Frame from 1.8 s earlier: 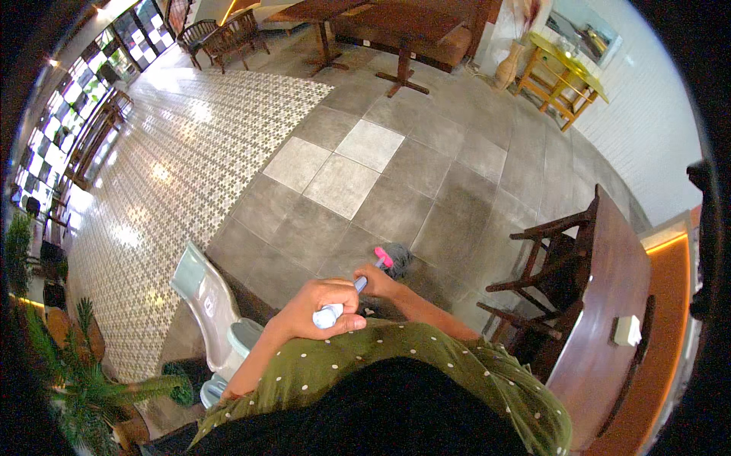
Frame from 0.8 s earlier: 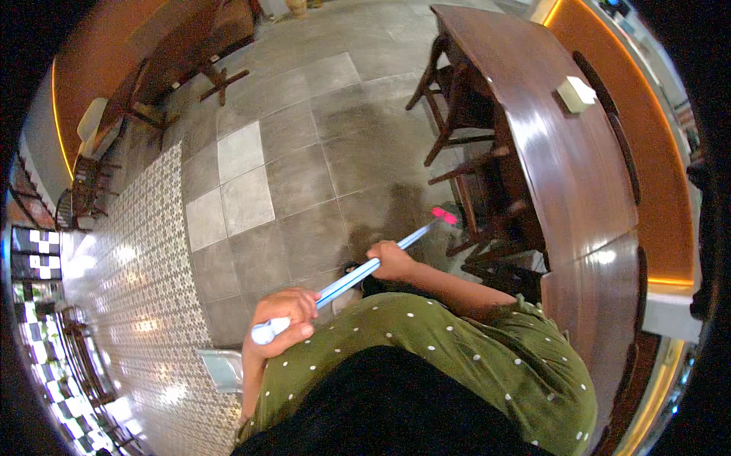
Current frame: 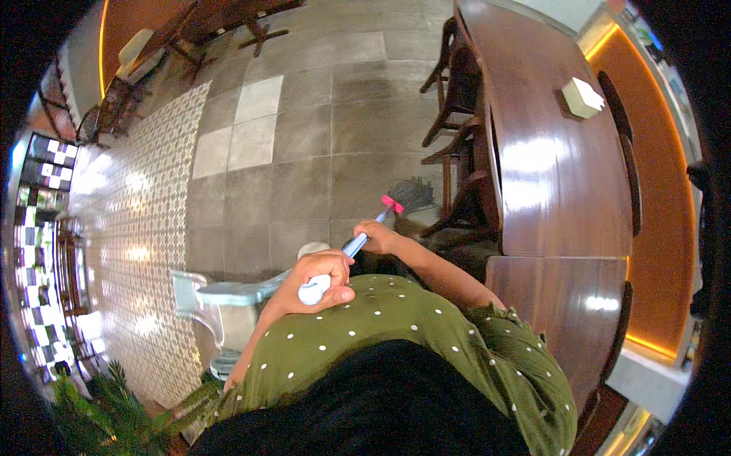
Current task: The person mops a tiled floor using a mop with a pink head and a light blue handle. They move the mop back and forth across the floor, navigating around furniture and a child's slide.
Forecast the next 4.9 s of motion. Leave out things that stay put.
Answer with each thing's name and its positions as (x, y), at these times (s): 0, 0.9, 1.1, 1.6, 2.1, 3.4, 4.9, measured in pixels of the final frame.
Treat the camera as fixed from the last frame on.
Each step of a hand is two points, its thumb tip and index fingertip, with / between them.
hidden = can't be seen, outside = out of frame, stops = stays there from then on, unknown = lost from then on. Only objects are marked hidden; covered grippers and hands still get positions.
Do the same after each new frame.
mop with pink head and light blue handle: (362, 239) (321, 294) (294, 311) (265, 320) (332, 333) (353, 363) (362, 418)
left hand: (356, 295)/(329, 288) (307, 351)/(297, 354) (276, 371)/(268, 374) (235, 384)/(237, 384) (297, 388)/(296, 386) (320, 414)/(322, 412) outside
right hand: (354, 248)/(357, 240) (332, 288)/(337, 282) (305, 304)/(308, 298) (275, 331)/(273, 323) (343, 324)/(343, 315) (355, 349)/(357, 341) (364, 399)/(366, 392)

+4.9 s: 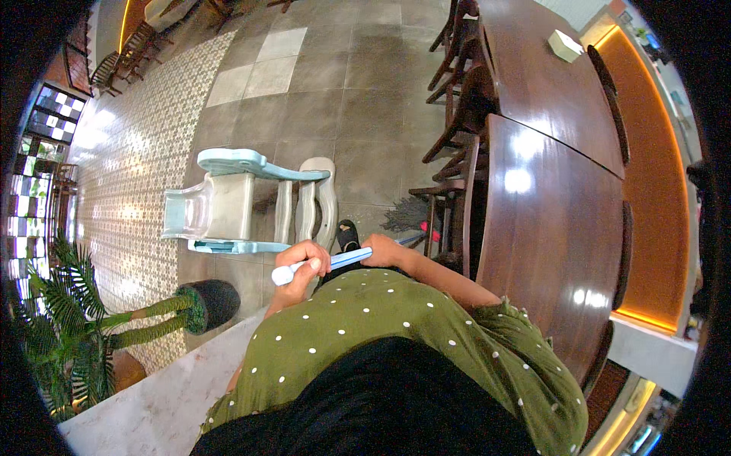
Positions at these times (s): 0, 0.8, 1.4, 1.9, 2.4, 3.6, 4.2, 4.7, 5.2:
mop with pink head and light blue handle: (364, 253) (347, 261) (298, 259) (284, 263) (356, 277) (312, 253) (356, 272) (324, 236) (323, 257)
left hand: (317, 261)/(317, 270) (292, 271)/(294, 279) (255, 298)/(246, 300) (248, 302)/(239, 300) (307, 303)/(306, 305) (304, 307)/(293, 308) (319, 292)/(305, 295) (313, 288)/(297, 295) (326, 320)/(315, 322)
right hand: (362, 263)/(365, 258) (348, 270)/(353, 261) (307, 253)/(310, 253) (287, 263)/(290, 256) (356, 279)/(358, 271) (307, 257)/(308, 248) (356, 278)/(362, 273) (315, 238)/(322, 233) (321, 255)/(319, 248)

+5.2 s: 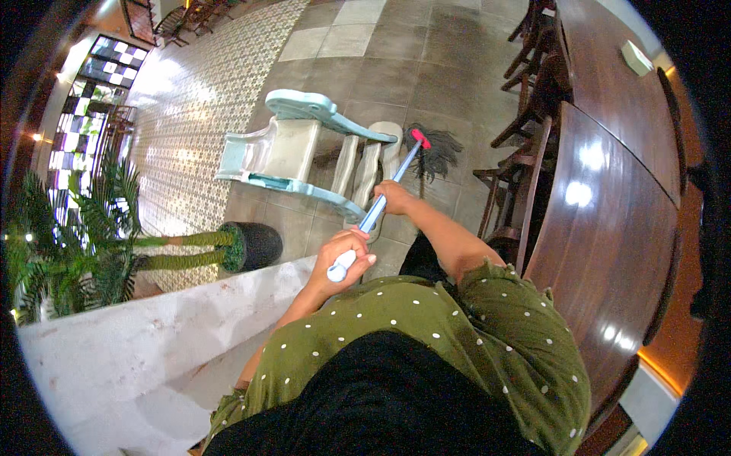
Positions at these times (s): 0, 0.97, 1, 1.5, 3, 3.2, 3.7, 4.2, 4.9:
mop with pink head and light blue handle: (380, 203) (300, 364) (300, 363) (338, 298) (361, 200) (357, 196) (372, 244) (401, 295) (413, 145)
left hand: (372, 260)/(360, 259) (266, 403)/(270, 403) (265, 403)/(269, 403) (296, 342)/(296, 342) (319, 204)/(307, 208) (311, 202)/(301, 202) (327, 306)/(314, 285) (371, 358)/(358, 335) (387, 176)/(368, 164)
right hand: (377, 206)/(377, 199) (323, 357)/(321, 350) (324, 355)/(322, 348) (353, 288)/(356, 282) (365, 205)/(374, 202) (362, 203)/(371, 201) (372, 245)/(378, 239) (386, 269)/(395, 269) (403, 147)/(409, 148)

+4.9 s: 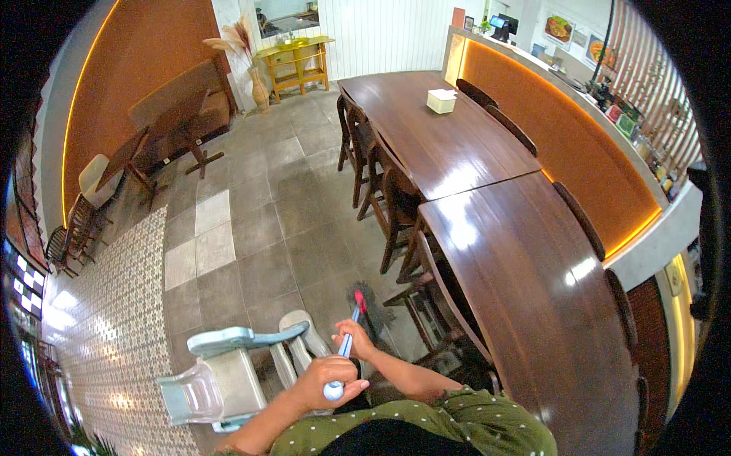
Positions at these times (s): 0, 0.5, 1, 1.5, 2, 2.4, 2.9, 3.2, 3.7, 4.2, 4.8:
mop with pink head and light blue handle: (347, 340) (323, 287) (346, 323) (391, 398) (343, 343) (327, 295) (313, 279) (312, 243) (263, 177) (230, 206) (215, 201)
left hand: (362, 385)/(343, 386) (326, 324)/(316, 331) (354, 371)/(339, 375) outside (365, 394)/(349, 400) (344, 326)/(336, 329) (310, 302)/(308, 299) (307, 240)/(305, 237) (249, 153)/(241, 163) (226, 194)/(225, 201) (191, 180)/(193, 187)
right hand: (333, 339)/(338, 337) (320, 312)/(320, 304) (337, 347)/(339, 340) (368, 394)/(372, 388) (335, 345)/(330, 340) (329, 306)/(330, 301) (321, 293)/(317, 288) (320, 265)/(318, 258) (261, 202)/(261, 197) (241, 236)/(237, 233) (222, 231)/(223, 228)

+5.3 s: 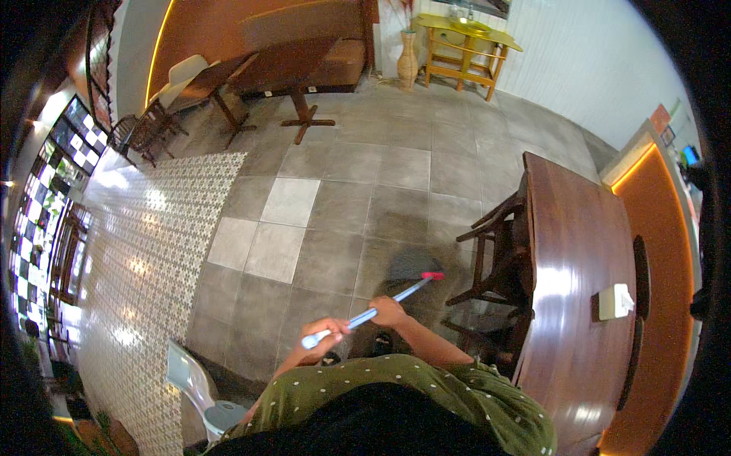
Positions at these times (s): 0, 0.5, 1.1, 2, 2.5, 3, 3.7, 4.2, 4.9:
mop with pink head and light blue handle: (372, 312) (404, 307) (304, 258) (218, 270) (348, 307) (357, 305) (209, 264) (193, 266) (324, 331)
left hand: (340, 339)/(338, 339) (371, 325)/(369, 324) (246, 266)/(247, 263) (171, 268)/(180, 275) (310, 326)/(310, 322) (318, 322)/(322, 311) (164, 273)/(166, 269) (162, 271)/(161, 269) (276, 352)/(281, 344)
right hand: (370, 318)/(371, 313) (401, 314)/(406, 305) (319, 265)/(319, 261) (229, 285)/(236, 279) (353, 313)/(357, 304) (364, 309)/(368, 299) (229, 274)/(228, 268) (211, 285)/(213, 279) (338, 334)/(344, 328)

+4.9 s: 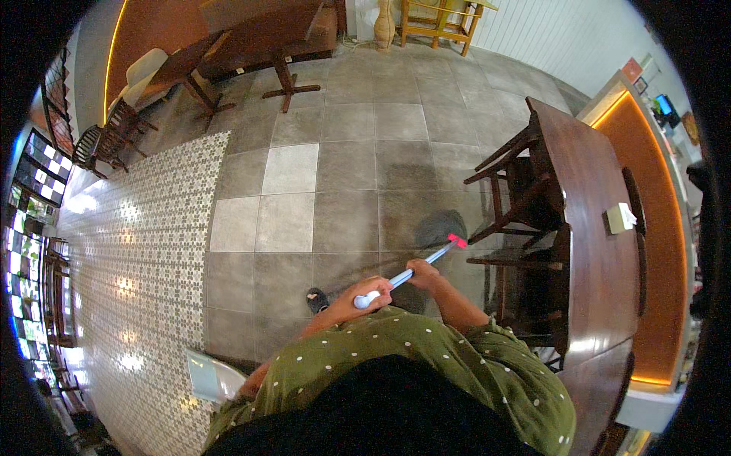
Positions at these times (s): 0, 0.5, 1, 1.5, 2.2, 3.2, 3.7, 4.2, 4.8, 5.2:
mop with pink head and light blue handle: (408, 274) (361, 263) (241, 277) (275, 283) (414, 297) (228, 290) (354, 290) (399, 283) (245, 261) (227, 276)
left hand: (390, 302)/(390, 292) (326, 286)/(325, 282) (236, 295)/(237, 288) (220, 296)/(221, 290) (380, 307)/(379, 303) (205, 297)/(205, 298) (311, 308)/(312, 303) (371, 299)/(370, 293) (210, 290)/(203, 287) (215, 292)/(212, 290)
right hand: (404, 280)/(409, 273) (358, 269)/(358, 263) (246, 295)/(242, 290) (273, 302)/(282, 294) (407, 298)/(415, 294) (237, 308)/(240, 299) (348, 298)/(356, 293) (393, 279)/(403, 283) (246, 273)/(257, 272) (236, 297)/(239, 288)

